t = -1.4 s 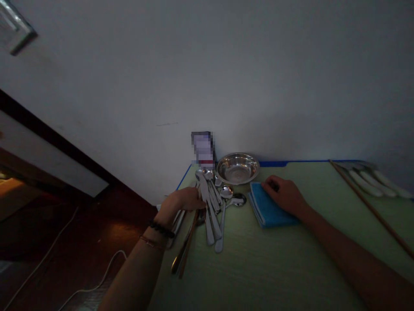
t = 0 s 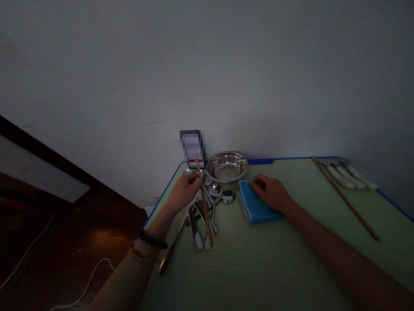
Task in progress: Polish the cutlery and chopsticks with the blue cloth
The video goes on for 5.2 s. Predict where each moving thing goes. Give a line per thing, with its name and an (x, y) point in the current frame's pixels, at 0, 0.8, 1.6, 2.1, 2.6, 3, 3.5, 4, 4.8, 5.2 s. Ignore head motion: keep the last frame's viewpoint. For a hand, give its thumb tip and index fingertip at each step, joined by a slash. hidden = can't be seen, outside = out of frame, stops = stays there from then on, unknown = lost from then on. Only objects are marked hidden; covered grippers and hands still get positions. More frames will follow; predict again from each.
wooden chopstick: (204, 203) (251, 227) (250, 220) (254, 224) (254, 225) (251, 223) (252, 221) stops
blue cloth: (260, 203) (285, 176) (282, 184) (280, 196) (278, 209) (277, 221) (279, 222) (274, 206) (274, 197) (267, 199)
left hand: (203, 181)/(203, 189) (250, 202)/(248, 208) (254, 207)/(254, 213) (258, 216)/(256, 222) (261, 218)/(254, 225) (260, 215)/(253, 224) (261, 214)/(253, 223) (261, 213)/(254, 224) (262, 213)/(254, 225) (262, 214)/(257, 225)
right hand: (250, 183)/(254, 188) (298, 178)/(287, 188) (300, 190)/(282, 181) unknown

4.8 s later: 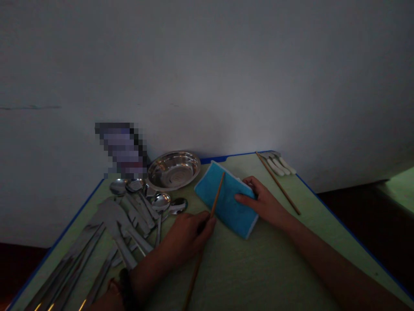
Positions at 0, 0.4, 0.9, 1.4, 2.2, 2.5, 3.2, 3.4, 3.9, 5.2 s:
wooden chopstick: (207, 235) (209, 233) (225, 219) (225, 201) (236, 202) (239, 200) (221, 201) (223, 203) (229, 205) (222, 202)
blue cloth: (228, 199) (220, 202) (230, 189) (231, 174) (245, 165) (248, 165) (222, 176) (224, 173) (229, 179) (223, 175)
left hand: (215, 221)/(209, 236) (216, 222)/(212, 235) (216, 240)/(212, 247) (216, 226)/(214, 232) (217, 248)/(214, 247) (221, 238)/(220, 238) (214, 224)/(212, 232) (215, 232)/(211, 236) (215, 235)/(212, 240) (213, 227)/(209, 235)
right hand: (239, 196)/(242, 191) (234, 206)/(228, 201) (244, 183)/(239, 182) (243, 162)/(237, 168) (253, 162)/(255, 165) (256, 161)/(256, 163) (232, 169)/(232, 169) (234, 169)/(232, 166) (236, 163)/(232, 169) (236, 167)/(226, 166)

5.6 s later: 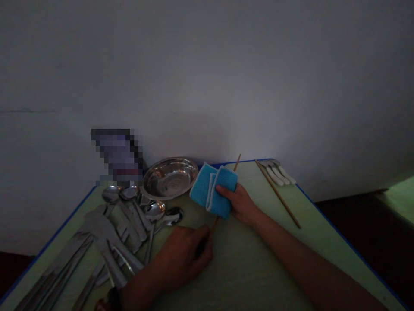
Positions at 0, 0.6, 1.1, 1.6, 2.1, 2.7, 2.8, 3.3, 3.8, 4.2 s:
wooden chopstick: (217, 216) (220, 211) (223, 211) (216, 214) (215, 212) (217, 215) (218, 215) (216, 215) (215, 214) (227, 211)
blue cloth: (214, 189) (225, 178) (228, 182) (220, 187) (221, 185) (219, 190) (222, 189) (215, 186) (217, 185) (244, 174)
left hand: (209, 243)/(206, 251) (208, 240)/(205, 249) (210, 243)/(206, 250) (206, 241)/(203, 250) (206, 240)/(202, 247) (208, 243)/(204, 251) (208, 243)/(204, 252) (211, 242)/(206, 250) (210, 236)/(205, 245) (213, 248)/(205, 261)
right hand: (218, 187)/(216, 180) (231, 178)/(223, 173) (228, 176)/(225, 175) (233, 178)/(240, 175) (238, 188)/(240, 189) (228, 193)/(229, 194) (235, 184)/(238, 189) (218, 187)/(225, 192) (220, 179)/(216, 180) (242, 169)/(242, 172)

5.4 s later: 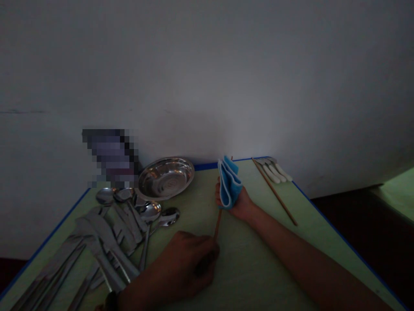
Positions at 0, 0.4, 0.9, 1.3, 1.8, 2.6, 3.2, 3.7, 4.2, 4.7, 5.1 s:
wooden chopstick: (220, 213) (226, 209) (216, 212) (216, 215) (211, 215) (222, 209) (223, 208) (226, 197) (223, 197) (213, 192) (214, 183)
blue cloth: (229, 181) (241, 179) (217, 184) (226, 186) (207, 185) (228, 175) (229, 175) (245, 170) (231, 175) (212, 183) (201, 193)
left hand: (207, 264)/(215, 261) (212, 252)/(211, 247) (205, 244)/(203, 250) (206, 245)/(203, 251) (205, 245)/(202, 251) (207, 255)/(203, 262) (207, 250)/(202, 259) (201, 237)/(209, 225) (204, 231)/(201, 232) (199, 212)/(203, 227) (201, 217)/(202, 236)

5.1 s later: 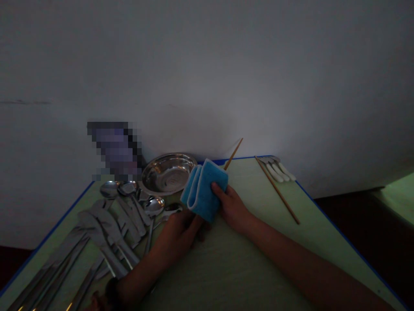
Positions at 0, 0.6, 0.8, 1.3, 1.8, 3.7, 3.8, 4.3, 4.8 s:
wooden chopstick: (218, 180) (227, 202) (228, 201) (215, 203) (218, 205) (219, 206) (217, 205) (216, 207) (215, 211)
blue cloth: (205, 189) (231, 171) (234, 171) (221, 177) (223, 177) hidden (225, 187) (218, 187) (222, 186)
left hand: (205, 213)/(205, 232) (210, 252)/(198, 269) (212, 251)/(209, 259) (211, 228)/(211, 231) (211, 230)/(211, 231) (209, 230)/(213, 223) (208, 228)/(210, 226) stops
right hand: (214, 185)/(208, 184) (237, 168)/(233, 167) (241, 166)/(234, 164) (227, 171)/(223, 171) (227, 172)/(227, 167) unknown

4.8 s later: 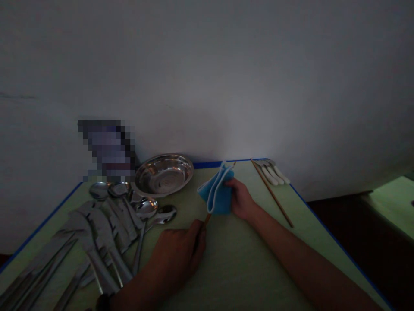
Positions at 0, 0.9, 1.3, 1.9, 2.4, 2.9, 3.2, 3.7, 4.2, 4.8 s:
wooden chopstick: (210, 214) (212, 212) (208, 218) (215, 211) (217, 211) (222, 212) stops
blue cloth: (217, 189) (220, 183) (211, 190) (219, 181) stops
left hand: (204, 232)/(204, 233) (203, 240)/(200, 248) (205, 242)/(200, 253) (208, 243)/(202, 250) (209, 251)/(203, 251) (212, 282)/(214, 247) (215, 269)/(217, 242) (215, 265)/(217, 241) stops
right hand: (223, 179)/(220, 179) (230, 171)/(222, 174) (219, 176)/(211, 180) (227, 171)/(220, 173) stops

